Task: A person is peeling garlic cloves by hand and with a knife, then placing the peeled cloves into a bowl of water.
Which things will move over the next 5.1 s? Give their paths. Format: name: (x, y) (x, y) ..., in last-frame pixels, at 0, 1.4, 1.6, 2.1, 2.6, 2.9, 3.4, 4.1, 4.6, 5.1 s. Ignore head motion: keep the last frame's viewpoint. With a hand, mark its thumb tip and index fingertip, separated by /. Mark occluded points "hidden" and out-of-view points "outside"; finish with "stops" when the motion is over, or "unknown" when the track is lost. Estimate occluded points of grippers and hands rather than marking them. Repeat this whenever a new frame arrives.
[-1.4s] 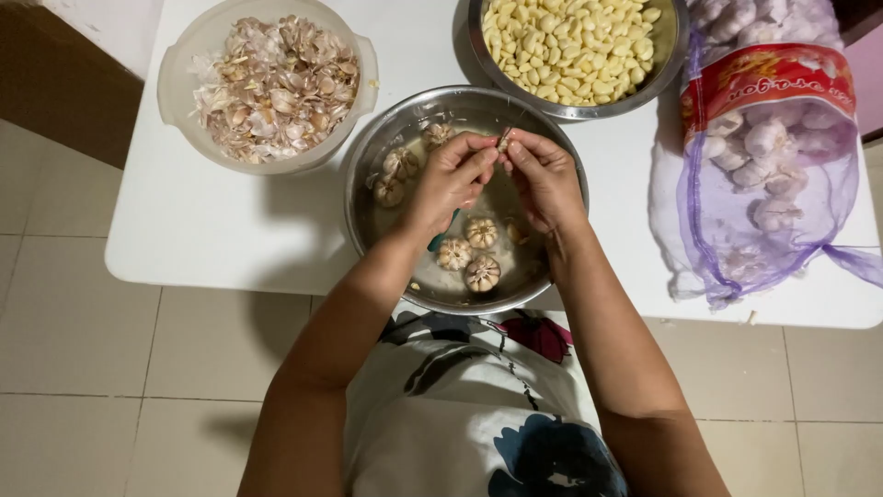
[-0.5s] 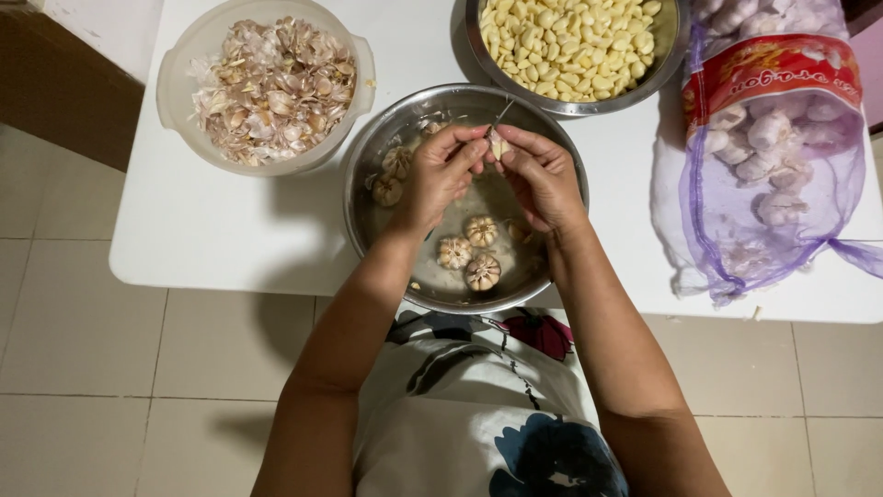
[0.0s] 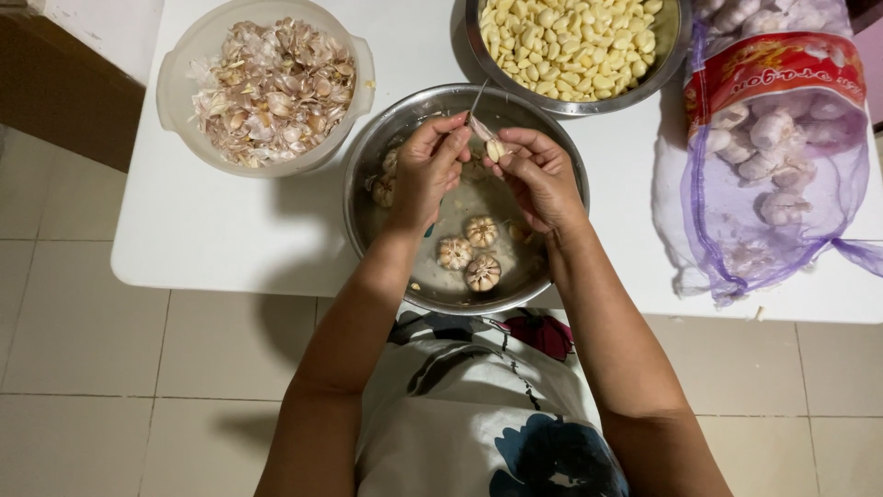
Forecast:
small knife with teal handle: (454, 156) (469, 177) (471, 176) (476, 182) (478, 180) (477, 182) (473, 181) (475, 186) (488, 180) (492, 177)
garlic clove: (495, 149) (504, 141) (502, 139) (509, 140) (509, 137) (510, 137) (507, 139) (511, 143) (519, 149) (522, 148)
left hand: (462, 130)/(466, 115) (486, 152)/(493, 137) (489, 149)/(496, 134) (497, 159)/(506, 133) (491, 152)/(499, 131) (490, 154)/(501, 131) (489, 153)/(500, 135) (495, 153)/(506, 136) (496, 167)/(510, 147) (502, 164)/(514, 143)
right hand: (501, 160)/(503, 133) (517, 137)/(511, 127) (510, 140)/(509, 125) (519, 141)/(518, 129) (518, 137)/(513, 123) (515, 140)/(516, 124) (510, 145)/(517, 128) (515, 143)/(519, 133) (525, 147)/(523, 143) (529, 150)/(525, 138)

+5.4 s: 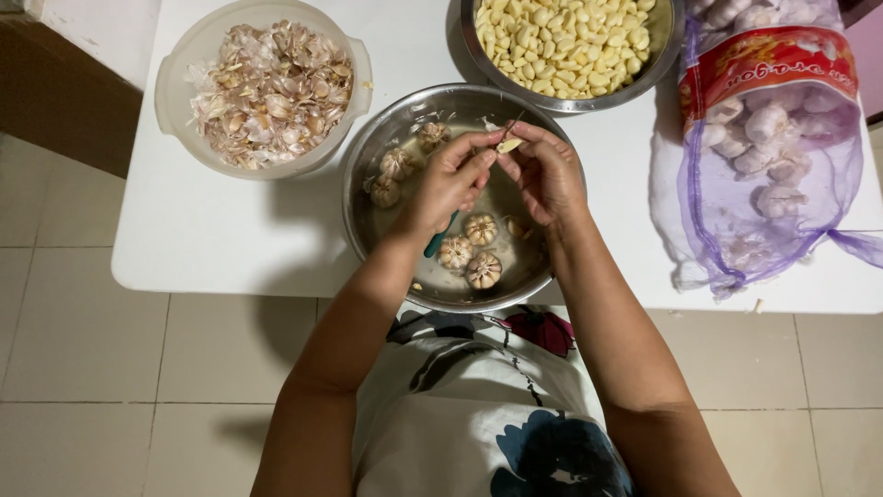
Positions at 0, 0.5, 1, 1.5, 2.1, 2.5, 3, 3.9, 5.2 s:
left hand: (488, 152)/(499, 134) (488, 148)/(498, 127) (487, 157)/(499, 130) (498, 170)/(514, 132) (494, 165)/(512, 136) (479, 150)/(489, 126) (485, 153)/(495, 124) (482, 150)/(490, 126) (490, 156)/(500, 133)
right hand: (524, 147)/(515, 127) (510, 142)/(507, 124) (516, 138)/(511, 126) (517, 137)/(512, 129) (514, 139)/(510, 127) (514, 139)/(509, 120) (510, 137)/(510, 128) (510, 137)/(510, 124) (509, 139)/(525, 109)

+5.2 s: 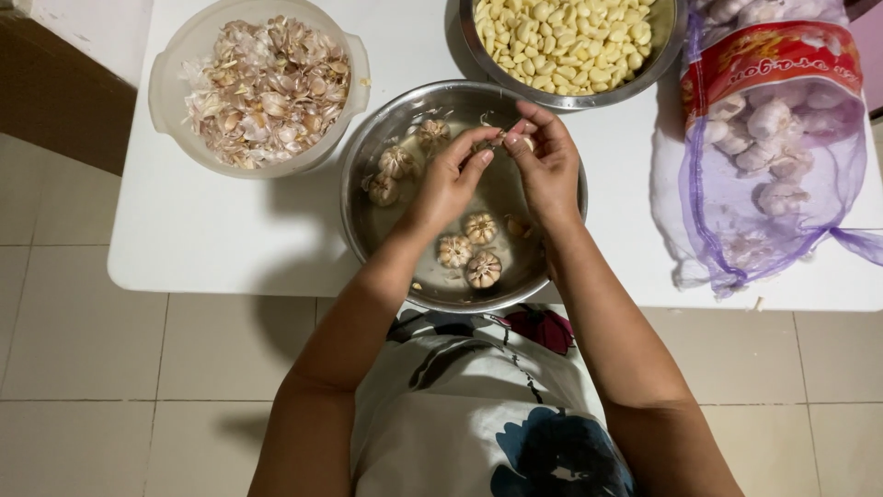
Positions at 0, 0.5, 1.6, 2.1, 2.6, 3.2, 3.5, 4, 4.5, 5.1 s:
small knife with teal handle: (472, 171) (470, 181) (473, 181) (475, 181) (477, 178) (477, 178) (475, 178) (469, 177) (458, 172) (258, 83)
small garlic clove: (524, 142) (504, 134) (509, 135) (510, 135) (511, 135) (510, 130) (516, 138) (509, 129) (520, 124) (526, 128)
piece of garlic skin: hidden hidden hidden hidden hidden hidden hidden (500, 124) (483, 111) (267, 46)
left hand: (490, 150)/(500, 128) (482, 146)/(490, 134) (486, 147)/(498, 132) (492, 158)/(501, 131) (493, 153)/(504, 133) (491, 153)/(501, 134) (489, 151)/(500, 133) (482, 148)/(492, 127) (467, 132)/(471, 107) (251, 65)/(259, 26)
right hand: (508, 133)/(525, 102) (515, 132)/(521, 113) (515, 134)/(527, 109) (520, 131)/(529, 111) (521, 134)/(526, 118) (511, 137)/(520, 111) (506, 142)/(516, 119) (518, 137)/(517, 113) (530, 128)/(520, 107) (532, 125)/(525, 113)

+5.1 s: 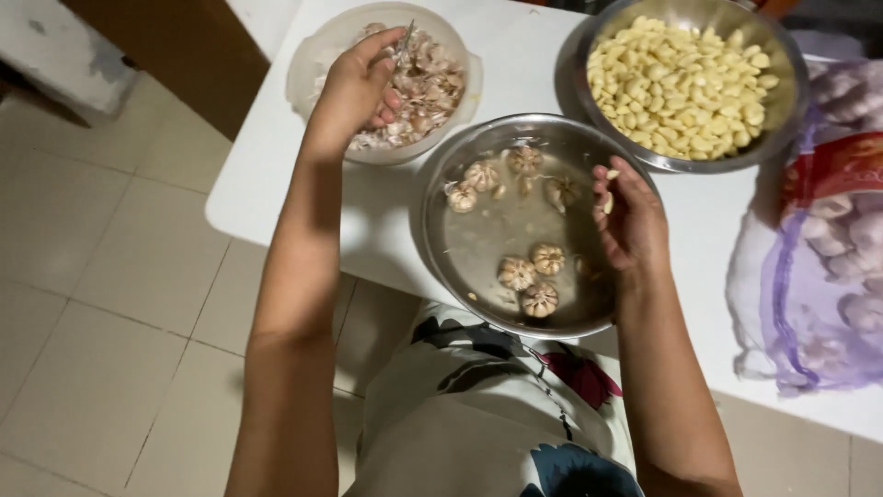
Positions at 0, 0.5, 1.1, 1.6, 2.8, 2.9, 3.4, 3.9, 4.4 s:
small knife with teal handle: (385, 79) (370, 60) hidden hidden (481, 198) (478, 200) (469, 173) (486, 186) (557, 188)
small garlic clove: (613, 174) (610, 173) hidden hidden hidden (621, 200) hidden hidden hidden
left hand: (386, 62)/(400, 31) (395, 52)/(391, 69) (411, 29)/(406, 43) (521, 202)/(509, 210) (505, 187)/(510, 177) (505, 183)/(507, 176) (482, 163)/(486, 169) (514, 168)/(507, 167) (580, 189)/(589, 173)
right hand: (621, 173)/(615, 161) (618, 173)/(612, 160) (610, 179)/(612, 163) (598, 225)/(595, 215) (610, 211)/(604, 190) (602, 202)/(599, 187) (672, 90)/(678, 63) (540, 190)/(537, 185) (596, 176)/(599, 163)

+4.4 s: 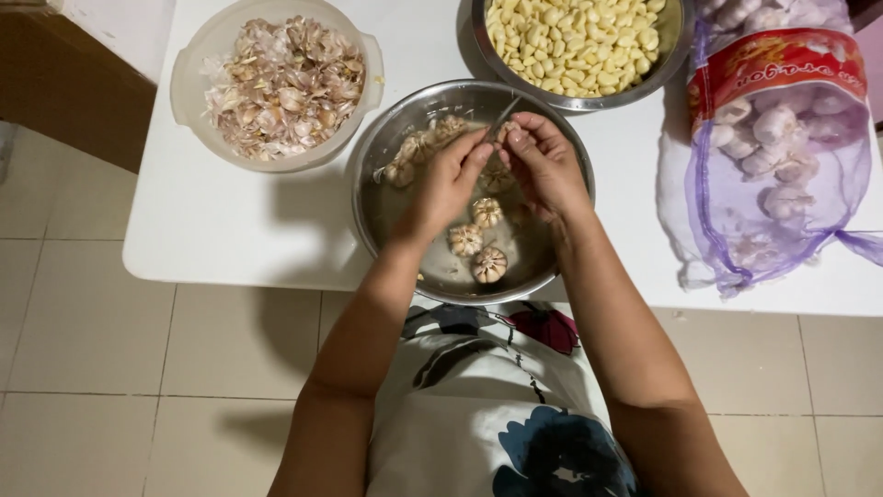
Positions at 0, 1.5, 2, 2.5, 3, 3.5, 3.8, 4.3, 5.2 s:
small knife with teal handle: (476, 152) (497, 166) (496, 164) (495, 165) (497, 166) (499, 166) (499, 164) (491, 165) (479, 187)
unpeeled garlic clove: (506, 134) (515, 144) (514, 149) (512, 151) (515, 152) (515, 153) (514, 153) (507, 152) (504, 149)
left hand: (497, 147)/(503, 130) (514, 166)/(521, 132) (515, 161)/(529, 127) (505, 159)/(516, 133) (510, 166)/(515, 137) (510, 166)/(517, 139) (512, 163)/(520, 137) (503, 160)/(508, 142) (491, 153)/(497, 145)
right hand: (514, 132)/(514, 117) (523, 147)/(517, 128) (520, 148)/(512, 132) stops

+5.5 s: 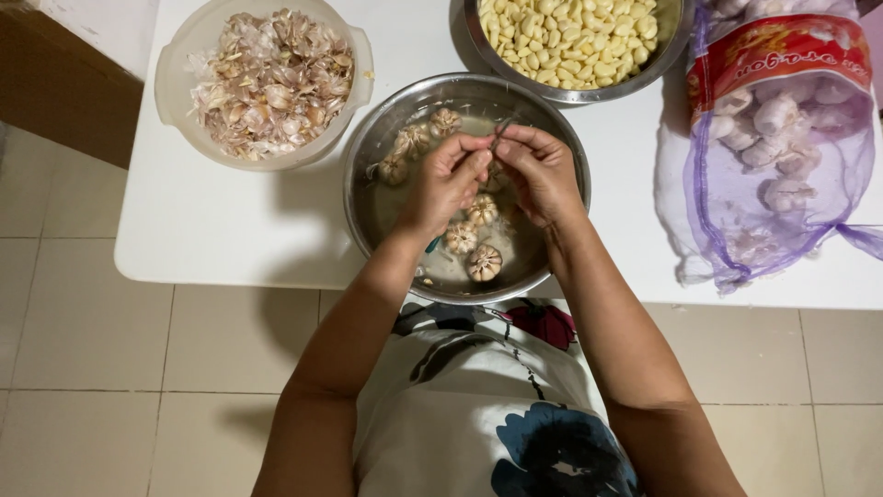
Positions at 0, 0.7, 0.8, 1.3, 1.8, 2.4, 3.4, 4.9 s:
small knife with teal handle: (472, 178) (458, 174) (460, 177) (480, 168) (482, 166) (473, 177) (473, 155) (473, 146)
left hand: (484, 151)/(489, 140) (471, 152)/(477, 129) (479, 160)/(487, 135) (495, 169)/(505, 133) (497, 165)/(506, 141) (483, 148)/(490, 135) (483, 158)/(487, 129) (475, 150)/(483, 135)

